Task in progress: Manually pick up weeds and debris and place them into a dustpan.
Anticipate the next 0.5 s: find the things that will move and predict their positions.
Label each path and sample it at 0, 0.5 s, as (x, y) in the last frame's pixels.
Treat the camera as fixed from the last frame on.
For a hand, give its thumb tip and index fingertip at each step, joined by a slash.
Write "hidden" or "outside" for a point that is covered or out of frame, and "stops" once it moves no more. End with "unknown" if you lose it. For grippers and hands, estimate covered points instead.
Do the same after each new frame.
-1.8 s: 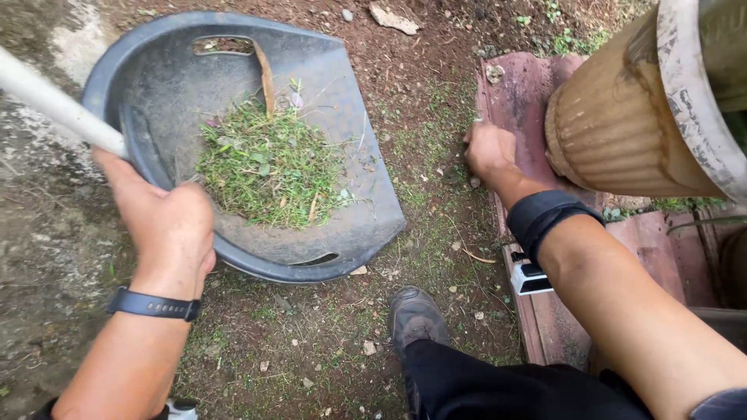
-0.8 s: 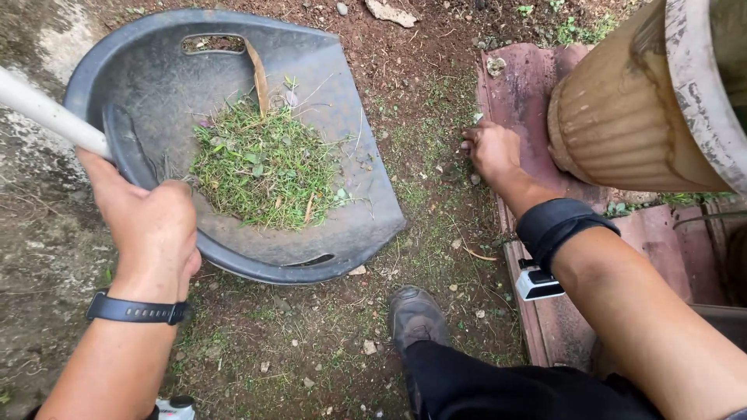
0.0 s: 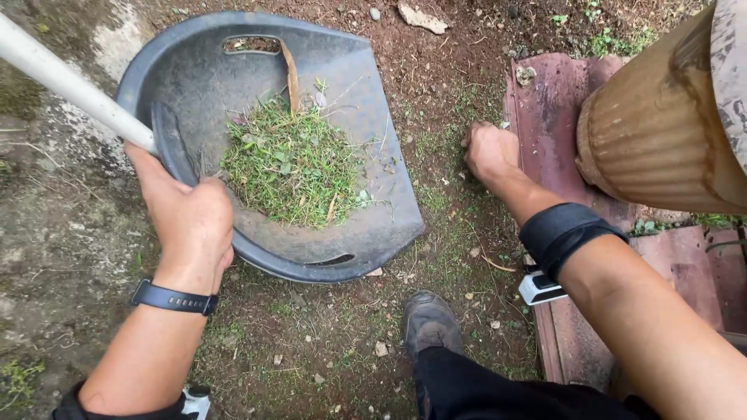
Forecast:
right hand: (472, 145)/(470, 145) (461, 120)/(457, 121)

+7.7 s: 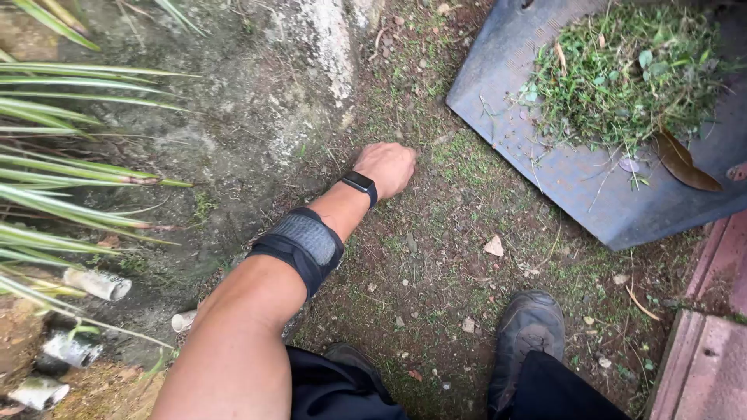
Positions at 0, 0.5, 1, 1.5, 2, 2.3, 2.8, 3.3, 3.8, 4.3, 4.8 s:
gray dustpan with white handle: hidden hidden (607, 117) (586, 176) (484, 289) (454, 298) (414, 143) (402, 136) (386, 127) (392, 127) (390, 134)
pile of pulled green weeds: hidden hidden (561, 116) (539, 184) (455, 293) (439, 297) (430, 161) (414, 160) (408, 148) stops
left hand: (408, 163)/(400, 167) (389, 206)/(377, 201) (459, 154)/(448, 145) (467, 161)/(495, 137) (406, 236)/(413, 149) (383, 216)/(398, 149) (310, 131)/(309, 124) (331, 157)/(253, 63) (311, 161)/(247, 66) (314, 155)/(258, 57) (311, 174)/(251, 74)

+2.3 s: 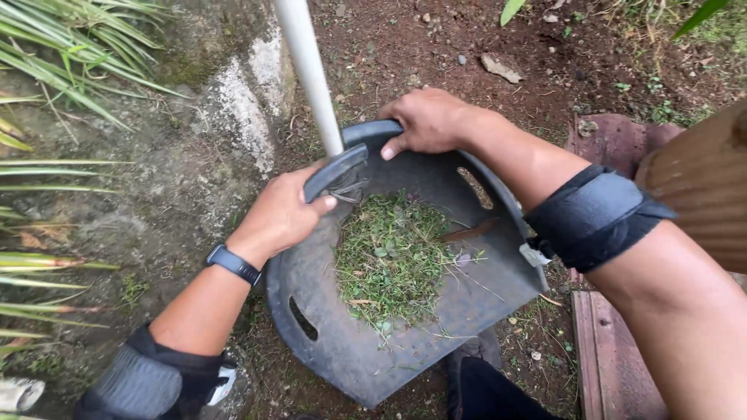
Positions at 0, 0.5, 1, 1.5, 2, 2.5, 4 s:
gray dustpan with white handle: (403, 257) (346, 155) (336, 158) (323, 154) (327, 153) (327, 156) (356, 158)
pile of pulled green weeds: (392, 259) (359, 165) (348, 172) (342, 165) (345, 164) (345, 164) (341, 170)
left hand: (337, 203)/(336, 157) (272, 158)/(269, 156) (288, 180)/(219, 124) (273, 187)/(215, 126) (275, 181)/(224, 118) (277, 192)/(221, 129) (306, 177)/(238, 130)
right hand: (383, 161)/(379, 128) (532, 83)/(536, 91) (522, 157)/(529, 152) (493, 122)/(493, 120) (470, 140)/(469, 144) (432, 102)/(429, 101) (399, 173)/(378, 156)

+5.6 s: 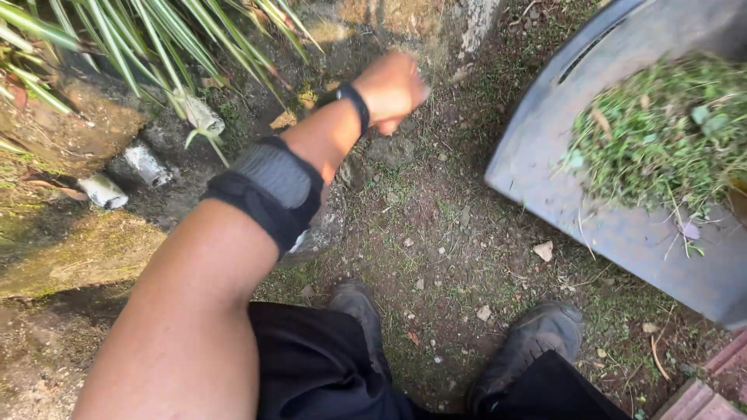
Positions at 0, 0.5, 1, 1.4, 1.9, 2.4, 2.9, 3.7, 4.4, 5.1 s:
gray dustpan with white handle: hidden hidden hidden (724, 161) (676, 204) (746, 110) outside outside outside outside
pile of pulled green weeds: hidden hidden hidden (695, 160) (660, 201) (733, 130) outside outside outside outside
left hand: (401, 105)/(404, 97) (355, 146)/(346, 134) (514, 117)/(506, 119) (736, 139)/outside outside (671, 36)/outside outside outside outside outside

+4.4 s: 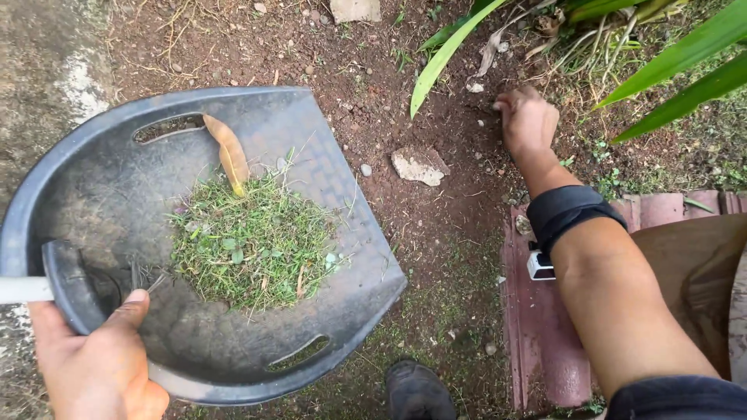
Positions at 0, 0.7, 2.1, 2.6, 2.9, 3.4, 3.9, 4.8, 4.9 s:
gray dustpan with white handle: (210, 245) (227, 229) (204, 253) (205, 252) (205, 250) (213, 242) (232, 228) (211, 248) (203, 238)
pile of pulled green weeds: (254, 243) (242, 231) (236, 245) (234, 245) (233, 239) (227, 237) (235, 241) (256, 250) (250, 242)
left hand: (144, 295)/(59, 250) (153, 299)/(40, 253) (129, 295)/(36, 257) (128, 295)/(35, 265) (131, 290)/(37, 258) (148, 282)/(34, 252) (157, 263)/(40, 236) (144, 305)/(59, 271) (141, 301)/(56, 266)
right hand: (499, 102)/(503, 98) (336, 118)/(335, 122) (428, 7)/(426, 9) (426, 21)/(415, 23) (410, 30)/(406, 32) (371, 21)/(373, 19) (256, 200)/(227, 178) outside outside

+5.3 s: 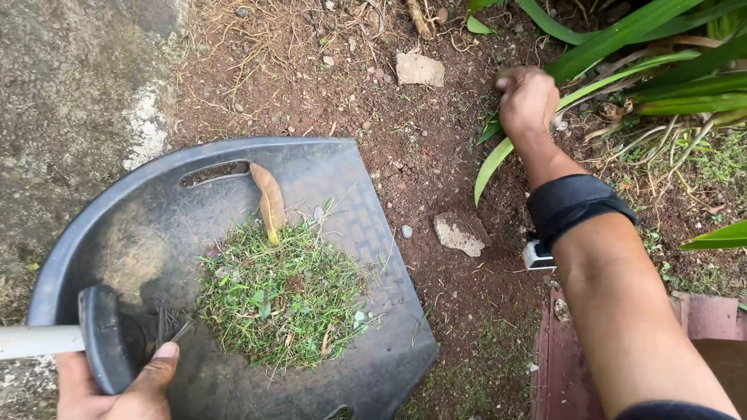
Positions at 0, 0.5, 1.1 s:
gray dustpan with white handle: (239, 286) (243, 280) (258, 283)
pile of pulled green weeds: (284, 294) (287, 288) (293, 282)
left hand: (171, 348)/(98, 305) (171, 342)/(105, 298) (187, 326)/(107, 280)
right hand: (508, 84)/(504, 77) (538, 63)/(528, 52) (488, 107)/(497, 94)

